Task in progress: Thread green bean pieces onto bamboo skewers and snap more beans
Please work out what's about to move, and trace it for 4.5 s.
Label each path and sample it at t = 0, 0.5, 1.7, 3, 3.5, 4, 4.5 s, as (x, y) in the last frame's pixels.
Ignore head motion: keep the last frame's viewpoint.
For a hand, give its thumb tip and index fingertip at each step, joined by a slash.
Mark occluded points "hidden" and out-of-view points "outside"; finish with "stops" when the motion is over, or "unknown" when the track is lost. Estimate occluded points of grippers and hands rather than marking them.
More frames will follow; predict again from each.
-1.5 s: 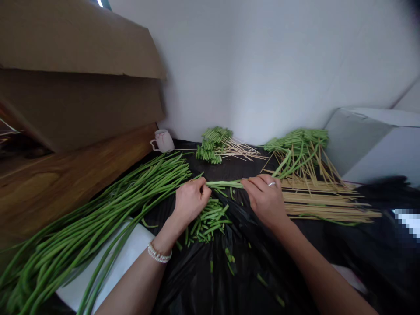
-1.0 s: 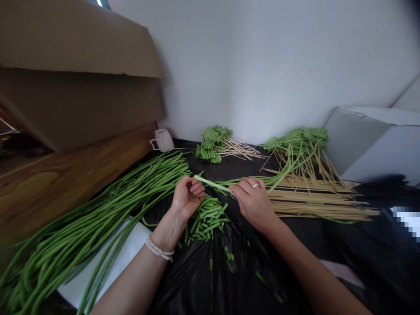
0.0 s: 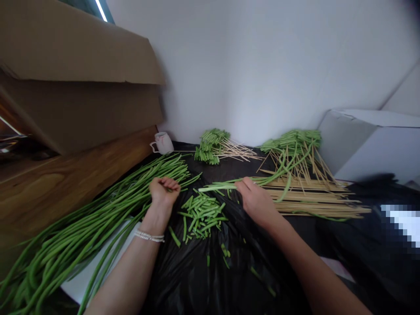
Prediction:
small bunch of long green beans: (226, 186) (226, 189) (222, 194) (225, 195) (224, 195) (225, 194) (223, 187)
handful of green bean pieces: hidden hidden hidden hidden (215, 197) (206, 187) (196, 182)
left hand: (170, 178)/(165, 183) (218, 191)/(219, 192) (220, 194)/(212, 202) (221, 199)/(225, 195) (220, 198)/(221, 205) (218, 187)/(218, 189) (211, 180)/(207, 186)
right hand: (241, 191)/(233, 188) (237, 191)/(232, 186) (224, 198)/(224, 204) (230, 199)/(229, 201) (227, 199)/(225, 205) (226, 197)/(222, 179) (231, 193)/(228, 191)

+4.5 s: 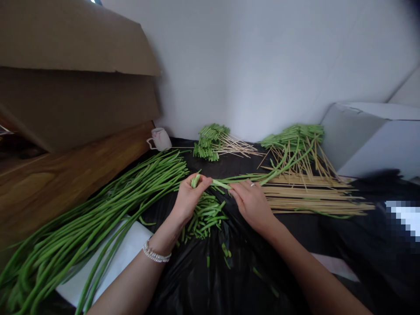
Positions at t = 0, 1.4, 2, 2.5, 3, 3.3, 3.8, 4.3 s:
small bunch of long green beans: (223, 186) (226, 191) (226, 193) (220, 189) (224, 194) (224, 196) (222, 190) (225, 191)
handful of green bean pieces: (196, 180) (211, 190) (205, 188) (196, 184) (221, 202) (216, 199) (198, 177) (209, 188)
left hand: (211, 178)/(206, 184) (226, 187)/(219, 200) (224, 190)/(218, 192) (206, 179)/(209, 179) (218, 198)/(219, 200) (222, 198)/(221, 204) (210, 179)/(202, 190) (226, 195)/(222, 190)
right hand: (232, 191)/(229, 189) (229, 195)/(226, 200) (225, 197)/(222, 179) (230, 195)/(229, 192) (228, 199)/(223, 190) (227, 201)/(226, 204) (226, 197)/(223, 201) (227, 195)/(221, 176)

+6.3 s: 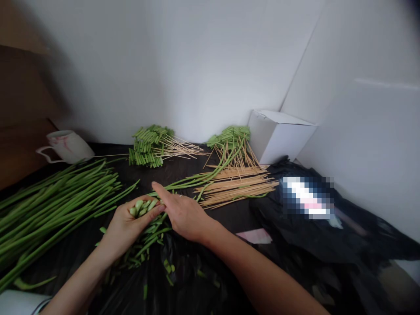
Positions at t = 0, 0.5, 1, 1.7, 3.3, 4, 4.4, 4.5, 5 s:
small bunch of long green beans: (164, 208) (158, 196) (164, 203) (160, 206) (156, 194) (159, 206) (160, 206) (160, 207) (149, 211)
handful of green bean pieces: (143, 207) (121, 198) (153, 211) (146, 210) hidden (149, 216) (139, 212) (135, 210) (123, 209)
left hand: (164, 208)/(161, 206) (147, 196)/(142, 195) (160, 211)/(164, 202) (161, 210)/(159, 211) unknown
right hand: (165, 209)/(154, 184) (165, 203)/(165, 197) (170, 205)/(171, 204) (164, 210)/(162, 210) (169, 200)/(169, 198) (166, 208)/(165, 202) (165, 210)/(164, 209) (163, 210)/(162, 210) (155, 218)/(153, 213)

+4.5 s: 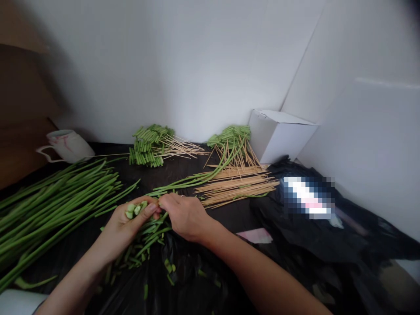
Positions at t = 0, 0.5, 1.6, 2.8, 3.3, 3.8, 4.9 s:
small bunch of long green beans: (160, 207) (150, 211) (160, 201) (159, 203) (158, 207) (160, 205) (161, 210)
handful of green bean pieces: (136, 209) (123, 208) (137, 209) (114, 208) (126, 209) (118, 203) (150, 218)
left hand: (160, 207)/(158, 212) (135, 206)/(128, 223) (159, 207)/(156, 202) (126, 203)/(120, 213) (138, 196)/(143, 197) (145, 198)/(142, 203) (160, 214)/(164, 211)
right hand: (163, 209)/(162, 209) (156, 217)/(153, 213) (167, 207)/(166, 204) (161, 207)/(157, 209) (166, 209)/(160, 187) (170, 205)/(164, 195) (166, 212)/(163, 209)

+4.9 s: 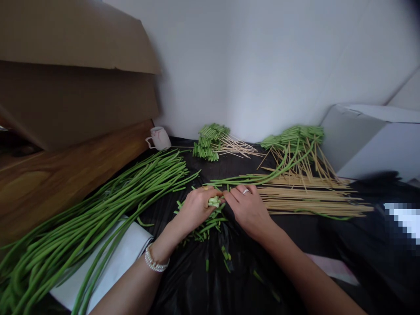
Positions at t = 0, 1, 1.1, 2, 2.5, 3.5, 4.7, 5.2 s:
handful of green bean pieces: (214, 202) (207, 194) (205, 191) (206, 190) (199, 186) (215, 202) (209, 200) hidden
left hand: (223, 201)/(225, 200) (225, 195)/(224, 199) (223, 193)/(222, 197) (224, 194)/(220, 195) (217, 186)/(214, 185) (224, 202)/(228, 202) (222, 206)/(215, 194) (207, 183)/(209, 182)
right hand: (228, 201)/(224, 197) (232, 197)/(225, 202) (230, 197)/(224, 201) (227, 200)/(224, 178) (233, 196)/(230, 203) (231, 202)/(231, 210) (245, 191)/(241, 184) (243, 186)/(242, 186)

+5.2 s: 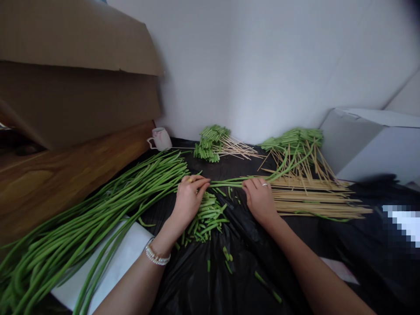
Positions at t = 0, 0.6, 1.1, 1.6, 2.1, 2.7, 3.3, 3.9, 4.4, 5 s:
long green bean: (253, 182) (256, 184) (261, 195) (281, 218) (282, 221) (280, 225) (273, 220) (272, 211) (273, 210) (268, 209)
left hand: (209, 184)/(211, 182) (214, 187)/(215, 187) (212, 182)/(212, 184) (221, 195)/(222, 193) (222, 197)/(224, 193) (226, 202)/(226, 209) (219, 187)/(222, 197) (215, 181)/(212, 187) (225, 201)/(223, 202) (224, 194)/(219, 208)
right hand: (244, 187)/(243, 187) (243, 189)/(238, 183) (241, 191)/(235, 187) (232, 196)/(230, 185) (231, 198)/(230, 194) (230, 203)/(228, 208) (234, 199)/(224, 188) (230, 196)/(227, 194) (231, 202)/(230, 205) (234, 200)/(224, 203)

